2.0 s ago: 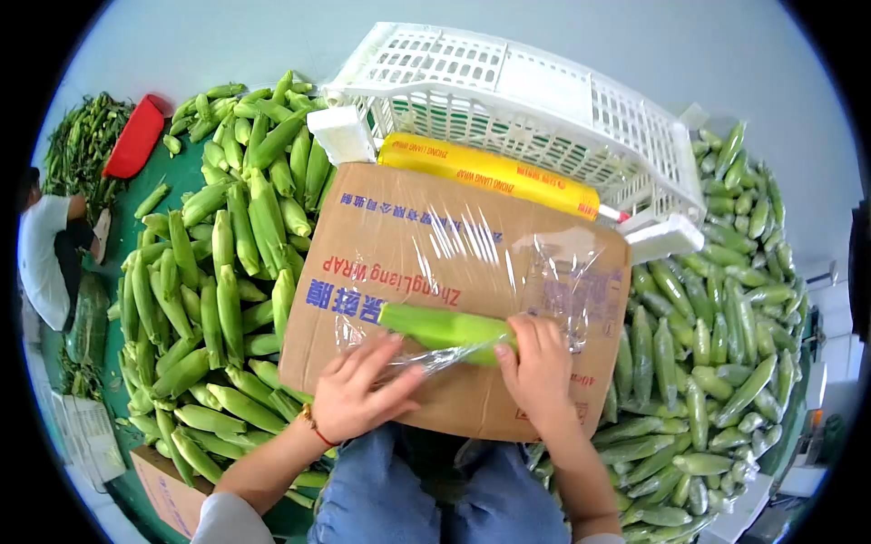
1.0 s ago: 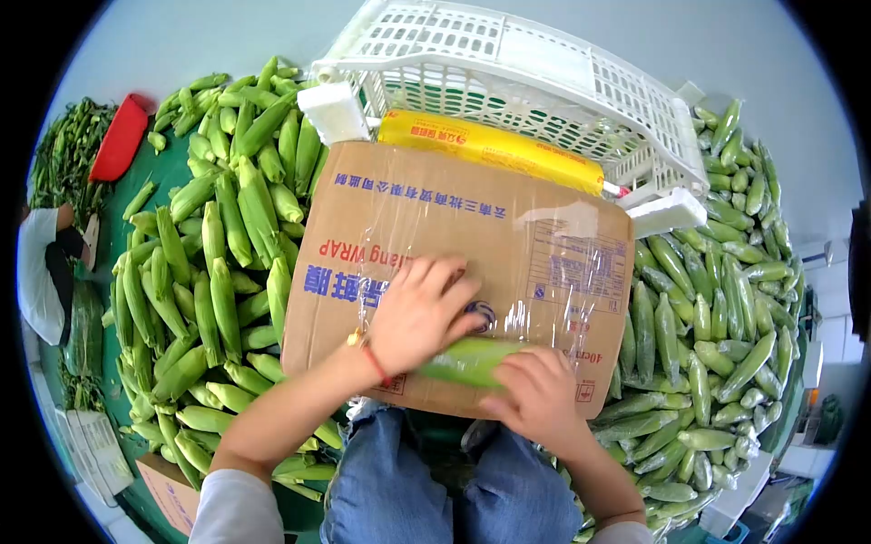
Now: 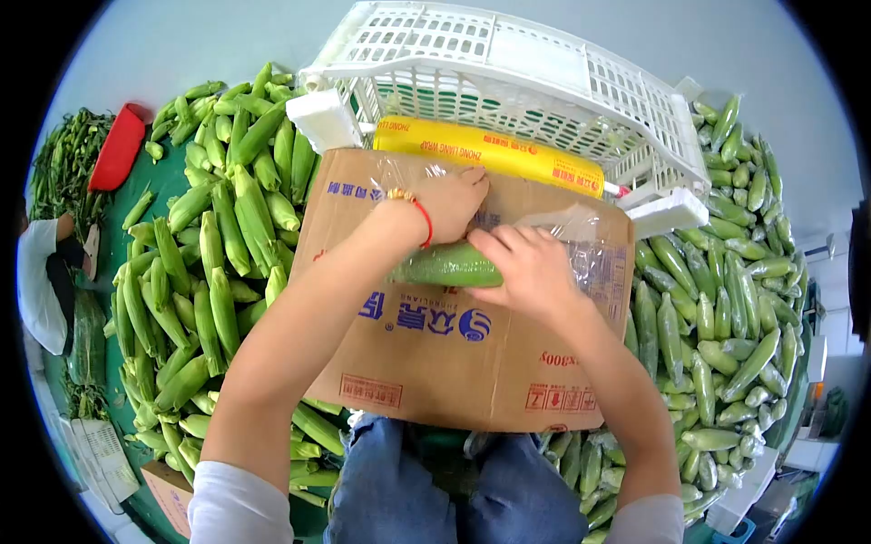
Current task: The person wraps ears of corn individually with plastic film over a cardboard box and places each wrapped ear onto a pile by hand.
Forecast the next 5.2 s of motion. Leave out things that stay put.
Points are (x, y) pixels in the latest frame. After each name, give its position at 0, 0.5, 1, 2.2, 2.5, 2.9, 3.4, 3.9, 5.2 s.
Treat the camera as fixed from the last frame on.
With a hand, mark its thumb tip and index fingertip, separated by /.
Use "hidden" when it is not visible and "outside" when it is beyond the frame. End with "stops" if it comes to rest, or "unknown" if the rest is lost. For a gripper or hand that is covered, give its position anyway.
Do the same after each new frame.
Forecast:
green ear of corn: (456, 265) (520, 388) (482, 353) hidden hidden hidden hidden hidden hidden
left hand: (465, 225)/(482, 179) (509, 306)/(527, 261) (425, 231)/(433, 221) (400, 298)/(396, 251) (351, 248)/(354, 243) (340, 314)/(337, 309) (282, 290)/(283, 287) (322, 431)/(322, 421) (335, 129)/(336, 127)
right hand: (478, 289)/(478, 238) (526, 416)/(524, 377) (534, 365)/(464, 363) (622, 353)/(637, 313) (597, 315)/(597, 311) (564, 351)/(578, 316) (648, 340)/(647, 344) (607, 405)/(602, 404) (654, 192)/(644, 188)

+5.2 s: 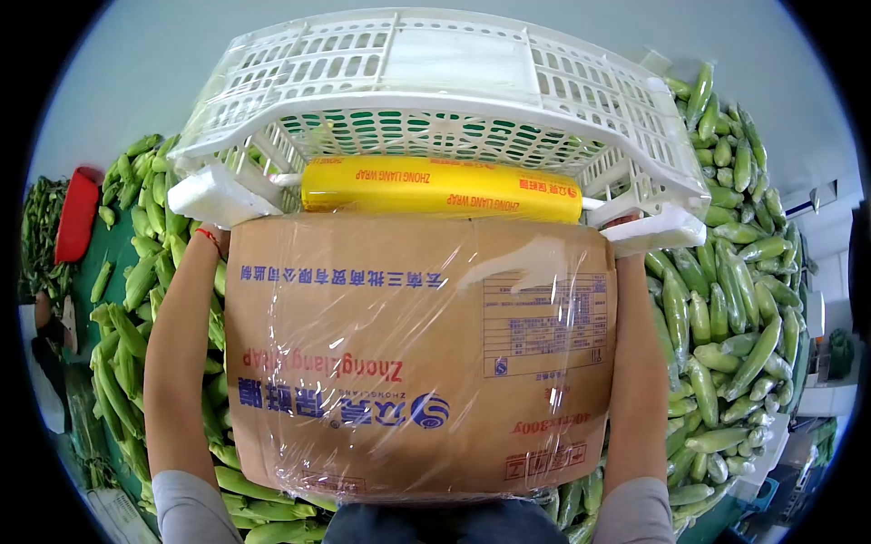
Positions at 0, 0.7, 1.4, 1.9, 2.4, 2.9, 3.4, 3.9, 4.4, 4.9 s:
green ear of corn: (233, 382) (233, 382) (233, 382) (233, 382) (199, 400) (457, 473) (385, 443) (418, 478) (418, 473) (409, 393)
left hand: (255, 183)/(259, 177) (180, 264)/(179, 245) (281, 503)/(279, 505) (254, 455)/(236, 442) (226, 436)/(220, 422) (411, 486)/(455, 463) (272, 423)/(269, 415) (426, 492)/(407, 445) (436, 495)/(410, 444) (420, 330)/(425, 257)
right hand: (632, 195)/(619, 190) (654, 296)/(646, 285) (551, 487)/(549, 486) (552, 470)/(550, 469) (546, 476)/(543, 475) (582, 505)/(572, 492) (450, 427)/(472, 410) (439, 463)/(474, 431) (449, 482)/(460, 437) (430, 426)/(440, 377)

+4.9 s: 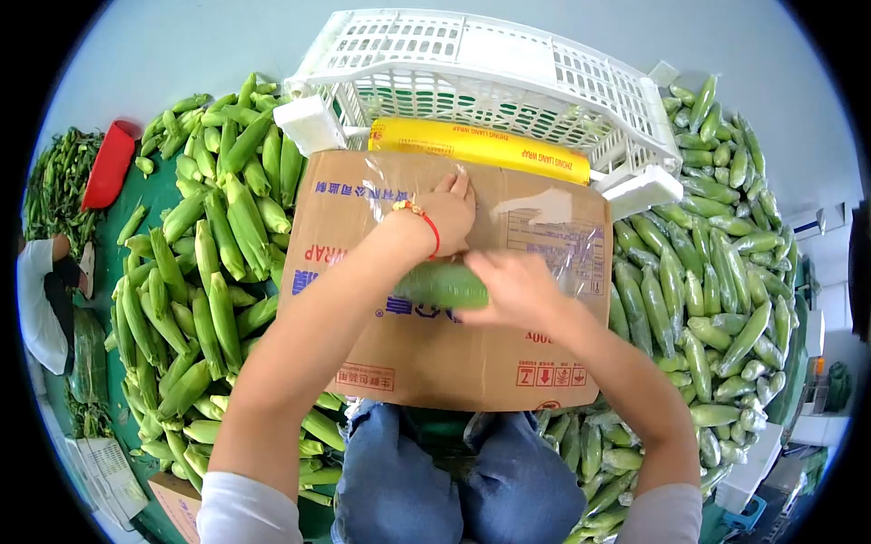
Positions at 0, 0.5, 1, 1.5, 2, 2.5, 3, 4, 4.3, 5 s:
green ear of corn: (449, 286) (524, 374) (482, 331) (597, 374) (651, 325) hidden hidden hidden hidden hidden
green ear of corn: (225, 322) (225, 322) (225, 322) (225, 322) (225, 322) (225, 322) (225, 322) (461, 337) (473, 336) (453, 322)
left hand: (459, 244)/(468, 189) (493, 336)/(525, 310) (420, 208)/(431, 203) (456, 393)/(465, 388) (542, 406)/(577, 360) (389, 249)/(396, 222) (334, 425)/(335, 416) (456, 361)/(495, 318) (490, 358)/(518, 322) (437, 299)/(428, 287)
right hand: (463, 314)/(476, 270) (530, 364)/(503, 364) (507, 309)/(442, 333) (636, 317)/(630, 268) (655, 332)/(628, 323) (555, 291)/(560, 267) (579, 391)/(580, 393) (563, 400)/(563, 401) (534, 348)/(544, 322) (487, 306)/(512, 303)

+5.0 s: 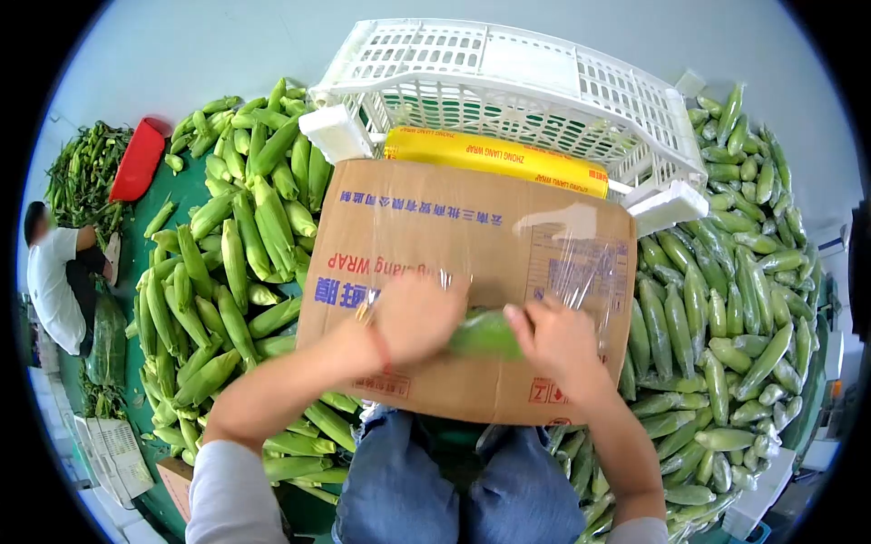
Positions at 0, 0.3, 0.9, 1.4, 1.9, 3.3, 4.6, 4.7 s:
green ear of corn: (470, 335) (467, 382) (479, 316) (463, 418) (504, 344) (731, 252) hidden hidden
green ear of corn: (235, 330) (235, 330) (235, 330) (235, 330) (235, 330) hidden (230, 312) (237, 315)
left hand: (455, 311)/(447, 298) (461, 396)/(452, 328) (465, 292)/(464, 235) (463, 257)/(481, 200) (494, 274)/(491, 191) (510, 399)/(542, 356) (259, 338)/(228, 329) (247, 331)/(231, 329)
right hand: (504, 320)/(530, 318) (490, 377)/(513, 344) (492, 341)/(492, 288) (502, 439)/(501, 389) (541, 335)/(457, 363) (726, 255)/(726, 253) (573, 410)/(572, 409) (575, 411)/(575, 417)

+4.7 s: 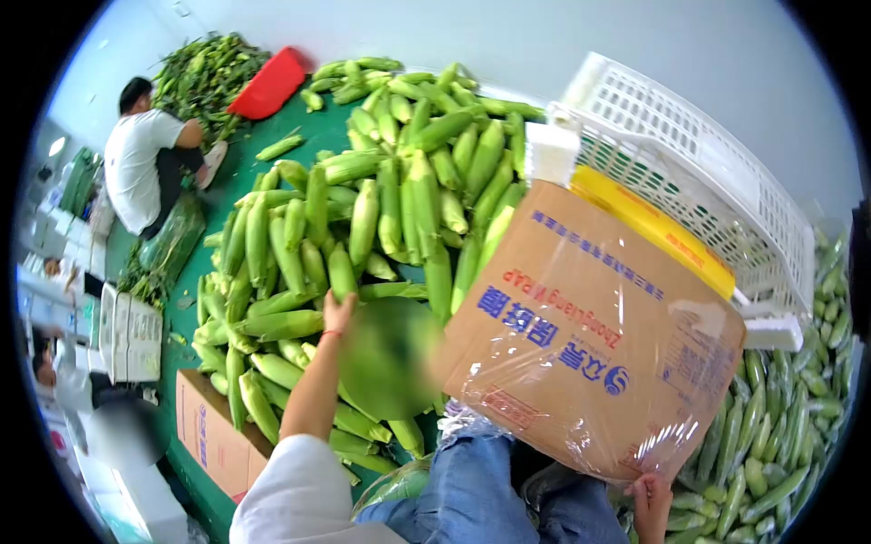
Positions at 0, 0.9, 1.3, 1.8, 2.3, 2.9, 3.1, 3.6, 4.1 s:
green ear of corn: (342, 275) (691, 397) (655, 387) (683, 414) (675, 393) (634, 480) (714, 438) (675, 392) (772, 461)
left hand: (348, 295)/(328, 285) (550, 410)/(579, 383) (628, 340)/(627, 333) (629, 382)/(647, 340) (619, 384)/(643, 335) (653, 320)/(671, 272) (650, 440)/(674, 427) (569, 284)/(580, 289) (600, 464)/(601, 435)
right hand: (641, 483)/(637, 488) (642, 403)/(670, 384) (648, 385)/(664, 381) (608, 438)/(643, 402) (621, 420)/(650, 380) (597, 512)/(616, 472) (656, 472)/(636, 454) (623, 443)/(616, 410) (768, 437)/(766, 386)

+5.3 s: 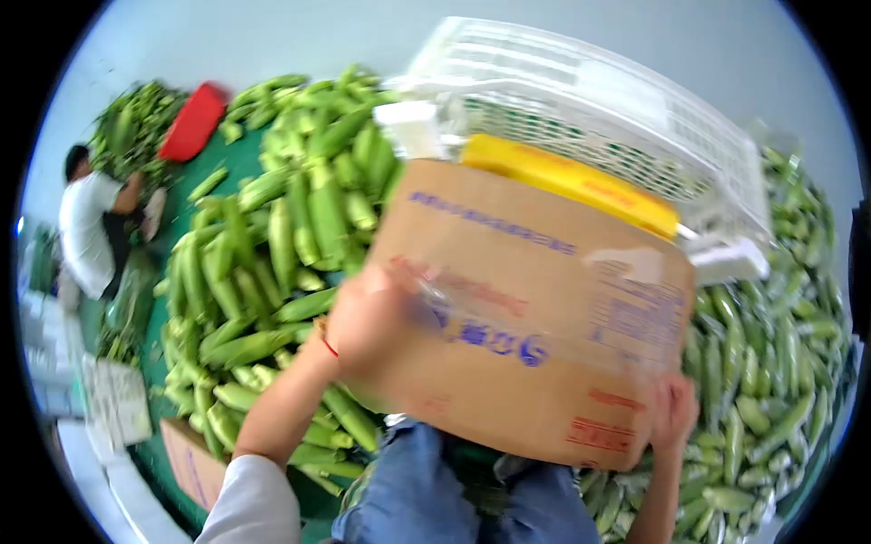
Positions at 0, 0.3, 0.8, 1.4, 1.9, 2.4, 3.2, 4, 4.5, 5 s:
green ear of corn: (308, 306) (308, 306) (321, 295) (567, 400) (538, 352) (531, 421) (507, 437) (587, 376) (700, 440) (820, 338)
left hand: (399, 292)/(409, 289) (366, 411)/(369, 412) (305, 315)/(297, 298) (538, 403)/(577, 384) (405, 343)/(406, 340) (516, 442)/(528, 383) (542, 267)/(565, 219) (509, 272)/(515, 273) (545, 479)/(590, 419) (504, 384)/(535, 349)
right hand: (662, 386)/(661, 383) (607, 456)/(605, 460) (602, 458)/(604, 458) (605, 476)/(610, 472) (561, 366)/(587, 345) (539, 398)/(554, 400) (522, 459)/(548, 414) (552, 422)/(584, 370) (756, 378)/(760, 342) (724, 372)/(711, 351)

